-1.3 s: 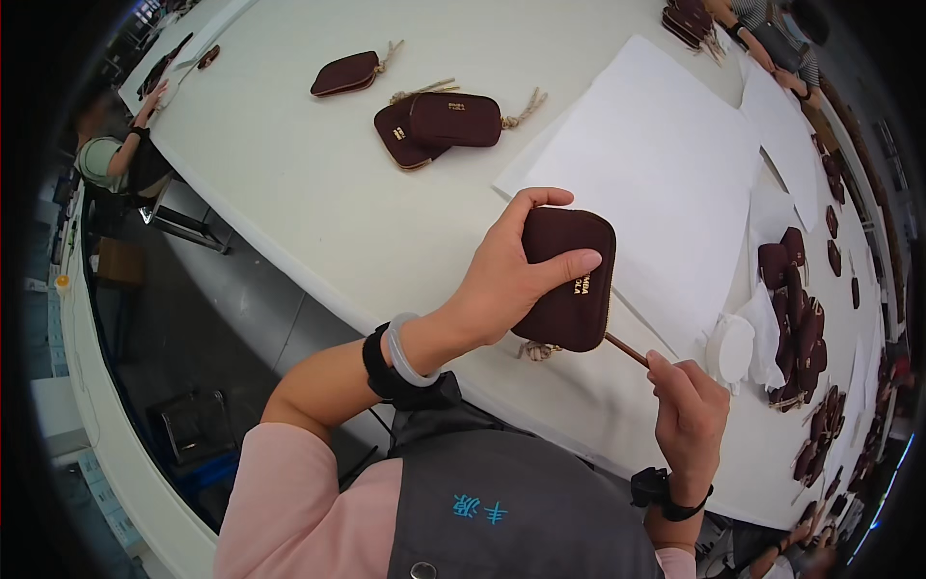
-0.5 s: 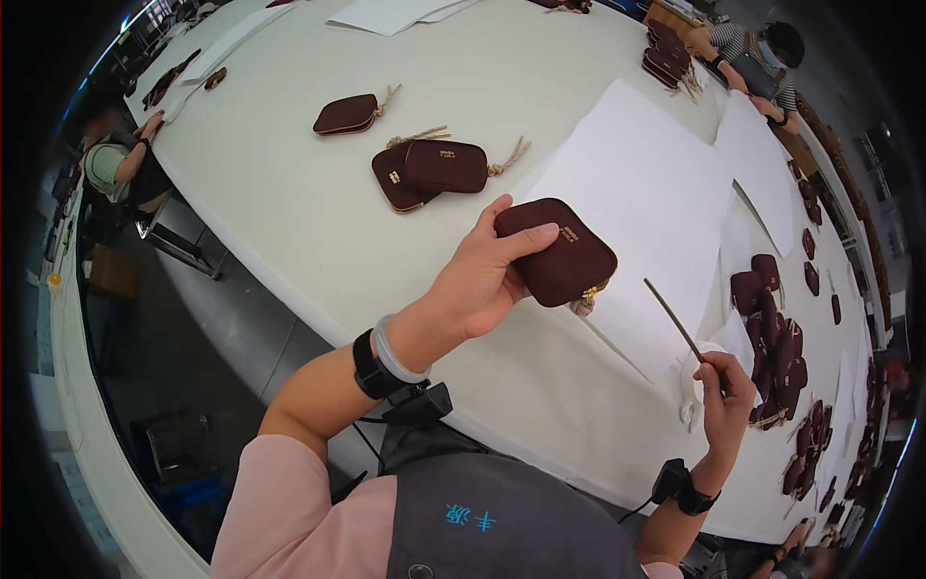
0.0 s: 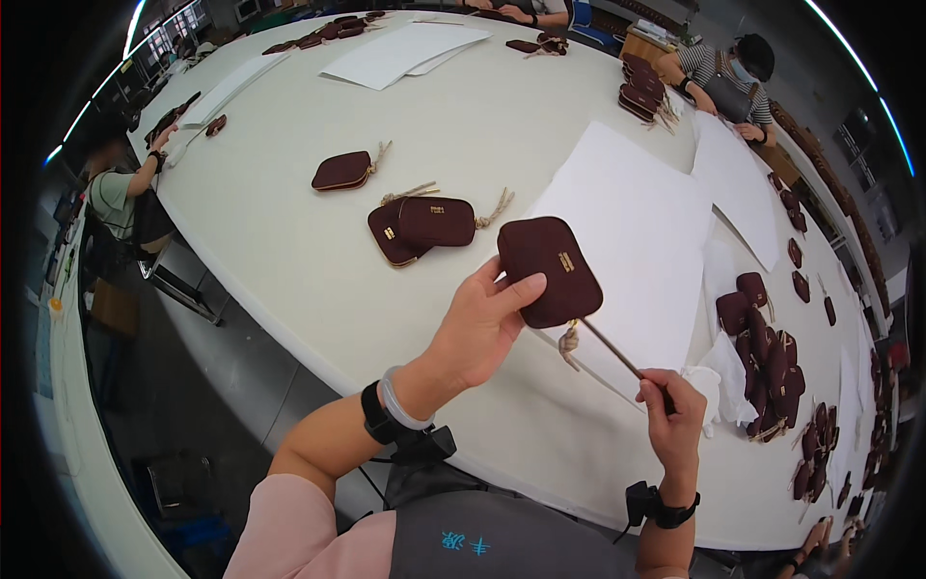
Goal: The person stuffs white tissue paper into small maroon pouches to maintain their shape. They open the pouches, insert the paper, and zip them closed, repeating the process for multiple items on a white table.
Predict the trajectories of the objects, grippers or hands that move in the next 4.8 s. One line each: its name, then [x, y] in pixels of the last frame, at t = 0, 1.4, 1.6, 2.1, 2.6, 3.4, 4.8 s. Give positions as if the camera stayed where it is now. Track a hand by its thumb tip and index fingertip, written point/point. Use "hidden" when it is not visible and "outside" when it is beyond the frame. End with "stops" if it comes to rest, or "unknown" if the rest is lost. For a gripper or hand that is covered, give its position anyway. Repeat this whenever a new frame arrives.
maroon zip pouch: [550, 271] [581, 335] [604, 358] [599, 376] [584, 361] [534, 356] [578, 378]
brown wooden stick: [625, 362] [708, 402] [690, 365] [657, 371] [688, 365] [654, 400] [629, 442]
left hand: [541, 279]/[528, 241] [571, 358]/[565, 296] [601, 407]/[611, 314] [597, 419]/[583, 371] [579, 385]/[576, 331] [476, 324]/[541, 312] [590, 422]/[570, 350]
right hand: [645, 381]/[644, 376] [641, 399]/[646, 368] [619, 372]/[620, 341] [590, 397]/[595, 363] [601, 378]/[600, 344] [668, 412]/[672, 380] [640, 454]/[635, 430]

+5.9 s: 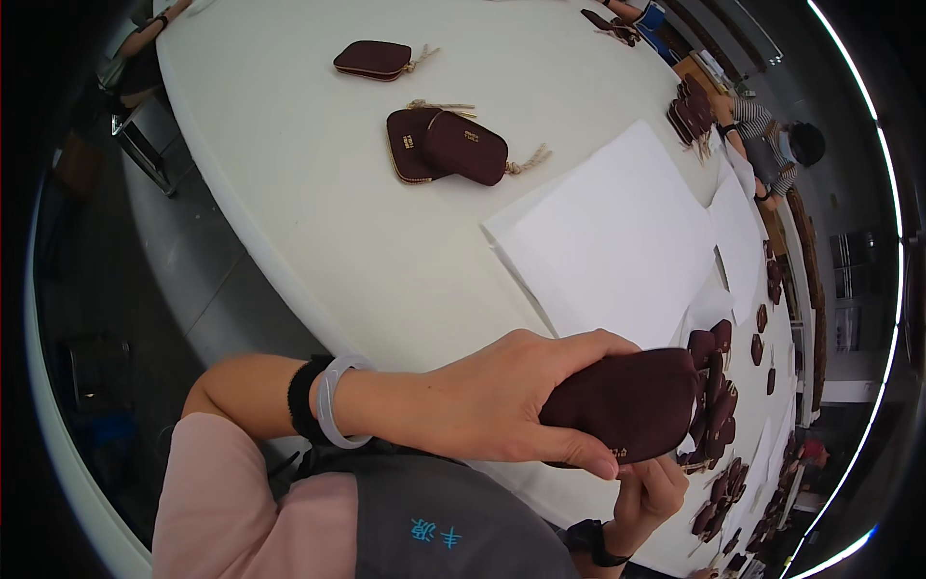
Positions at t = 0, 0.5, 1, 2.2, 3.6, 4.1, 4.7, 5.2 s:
maroon zip pouch: [622, 407] [589, 400] [586, 378] [493, 305] [481, 377] [462, 425] [441, 375] [553, 361]
brown wooden stick: hidden [632, 463] [616, 453] [588, 442] [584, 454] [568, 489] [562, 481] [608, 414]
left hand: [605, 469]/[635, 360] [598, 444]/[628, 330] [587, 425]/[594, 323] [400, 269]/[503, 275] [463, 478]/[513, 304] [475, 471]/[504, 359] [354, 427]/[479, 297] [569, 389]/[556, 301]
right hand: [611, 461]/[624, 454] [619, 463]/[632, 448] [605, 461]/[624, 441] [625, 482]/[624, 433] [602, 481]/[621, 445] [572, 510]/[592, 478] [575, 499]/[600, 462] [596, 431]/[597, 412]

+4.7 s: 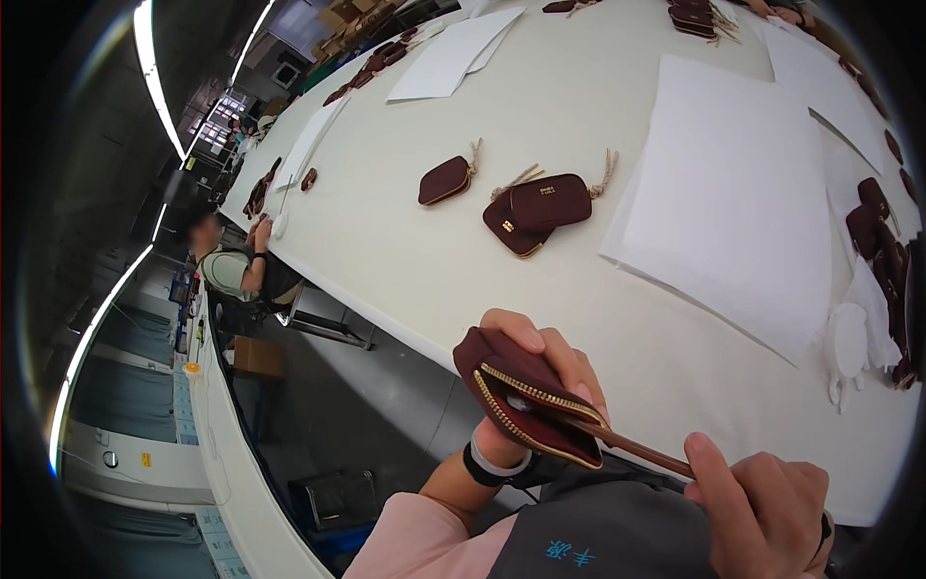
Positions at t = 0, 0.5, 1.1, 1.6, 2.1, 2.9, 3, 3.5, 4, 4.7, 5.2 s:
maroon zip pouch: [527, 397] [658, 348] [662, 392] [667, 395] [672, 373] [599, 340] [580, 325] [685, 372] [683, 384] stops
brown wooden stick: [668, 463] [748, 374] [759, 389] [744, 392] [749, 379] [751, 391] [763, 398] [841, 356] [856, 382] [856, 382] [855, 412]
white tissue paper sheet: [731, 195] [731, 195] [731, 195] [731, 195] [731, 195] [731, 195] [731, 195] [731, 195] [736, 207] [736, 199] [730, 227]
left hand: [471, 446]/[533, 332] [675, 368]/[635, 294] [688, 354]/[691, 323] [667, 317]/[700, 312] [684, 336]/[691, 281] [569, 301]/[587, 281] [542, 293]/[565, 282] [657, 376]/[644, 325] [692, 288]/[711, 275] [719, 257]/[734, 221] [653, 386]/[657, 346]
right hand: [705, 481]/[699, 434] [755, 396]/[748, 375] [764, 399]/[758, 382] [748, 397]/[741, 382] [758, 387]/[748, 383] [776, 403]/[772, 396] [785, 405]/[781, 399] [852, 368]/[855, 357] [783, 334]/[775, 292] [761, 255]/[752, 203] [861, 419]/[864, 416]

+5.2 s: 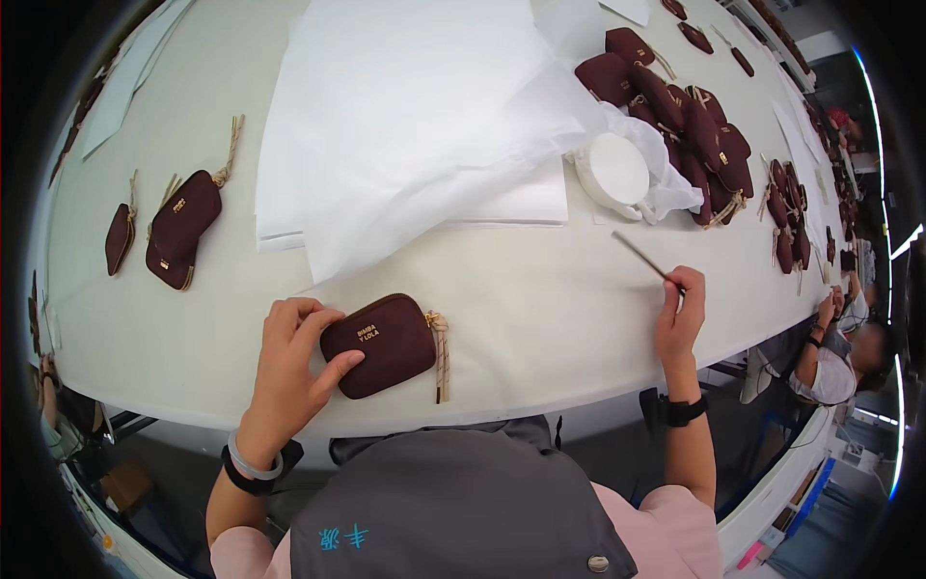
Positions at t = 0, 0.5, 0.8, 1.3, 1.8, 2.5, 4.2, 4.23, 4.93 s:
maroon zip pouch: [379, 345] [375, 353] [393, 367] [406, 395] [419, 421] [410, 410] [408, 405] [407, 404] [407, 415]
brown wooden stick: [654, 268] [616, 242] [543, 199] stops
white tissue paper sheet: [420, 123] [420, 123] [404, 106] [377, 231] [402, 223] [389, 212] [410, 213] [405, 218] [474, 209]
left hand: [355, 356]/[335, 316] [346, 359]/[334, 350] [368, 385]/[365, 376] [366, 392]/[359, 372] [389, 411]/[368, 396] [402, 414]/[388, 393] [375, 401]/[362, 389] [373, 404]/[359, 388] [376, 409]/[363, 395]
right hand: [666, 275]/[669, 271] [568, 179]/[552, 109] [483, 169]/[476, 131] [408, 415]/[355, 371] [403, 435]/[425, 408] [492, 323]/[470, 317] [472, 360]/[460, 335] [480, 342]/[462, 314] [460, 357]/[440, 344]

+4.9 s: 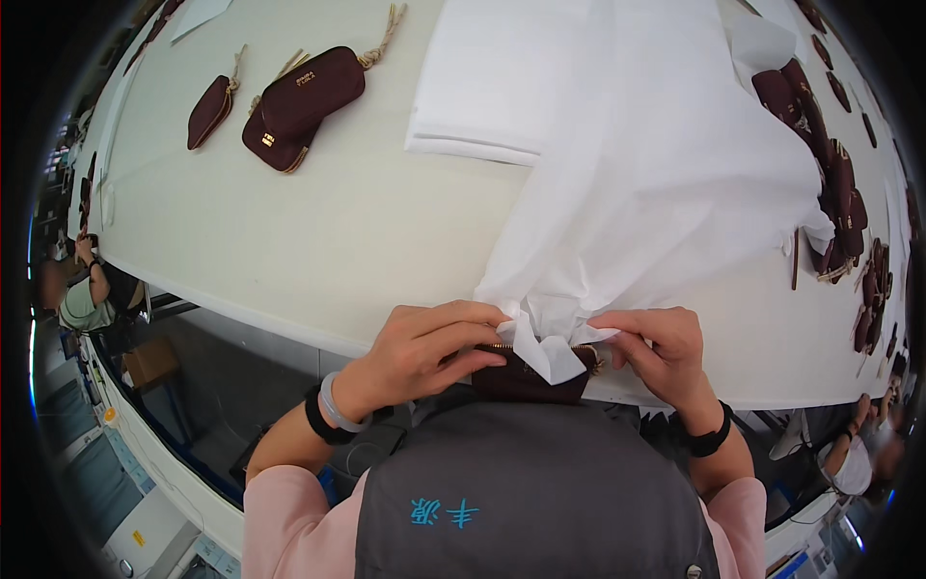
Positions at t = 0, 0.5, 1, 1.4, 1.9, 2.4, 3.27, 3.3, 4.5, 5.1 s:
maroon zip pouch: [531, 375] [533, 381] [539, 371] [532, 370] [524, 354] [541, 377] [539, 378] [539, 378] [541, 373] [546, 374]
white tissue paper sheet: [637, 181] [659, 246] [701, 232] [661, 205] [591, 150] [581, 182] [590, 197] [584, 198] [520, 256] [559, 251]
left hand: [497, 360]/[491, 341] [510, 357]/[505, 336] [524, 342]/[502, 341] [548, 275]/[530, 267] [505, 275]/[481, 262] [494, 361]/[503, 321] [518, 369]/[510, 350] [518, 370]/[511, 352] [487, 340]/[507, 326] [517, 304]/[481, 352]
right hand: [605, 328]/[592, 309] [568, 402]/[587, 388] [566, 388]/[568, 347] [586, 377]/[567, 341] [611, 282]/[592, 267] [590, 335]/[583, 325] [580, 401]/[581, 367] [581, 402]/[581, 372] [607, 348]/[597, 345] [600, 335]/[607, 349]

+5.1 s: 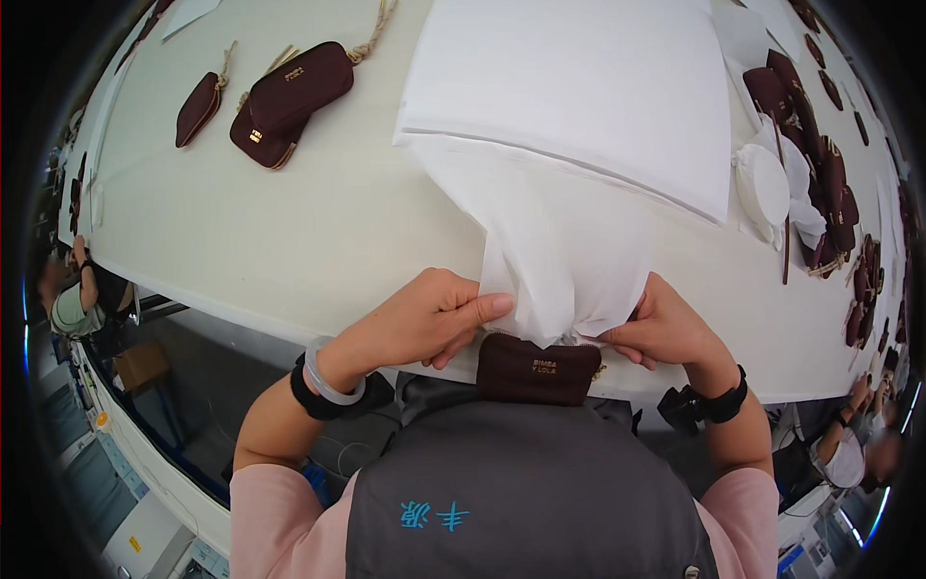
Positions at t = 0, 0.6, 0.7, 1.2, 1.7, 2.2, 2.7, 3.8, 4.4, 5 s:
maroon zip pouch: [538, 371] [539, 383] [535, 383] [548, 393] [550, 376] [552, 382] [549, 387] [548, 390] [529, 377] [497, 366]
white tissue paper sheet: [550, 246] [581, 272] [574, 273] [568, 280] [571, 251] [579, 267] [588, 262] [566, 278] [557, 261] [547, 265]
left hand: [508, 299]/[472, 348] [518, 357]/[505, 349] [522, 353]/[501, 356] [523, 402]/[517, 358] [532, 369]/[542, 324] [546, 379]/[557, 321] [539, 389]/[534, 359] [536, 380]/[530, 361] [496, 344]/[502, 340] [481, 321]/[476, 320]
right hand: [592, 330]/[600, 344] [607, 366]/[595, 361] [591, 390]/[590, 381] [593, 391]/[584, 380] [569, 370]/[585, 323] [557, 386]/[565, 324] [583, 357]/[579, 343] [571, 408]/[569, 383] [540, 372]/[557, 360] [511, 369]/[514, 335]

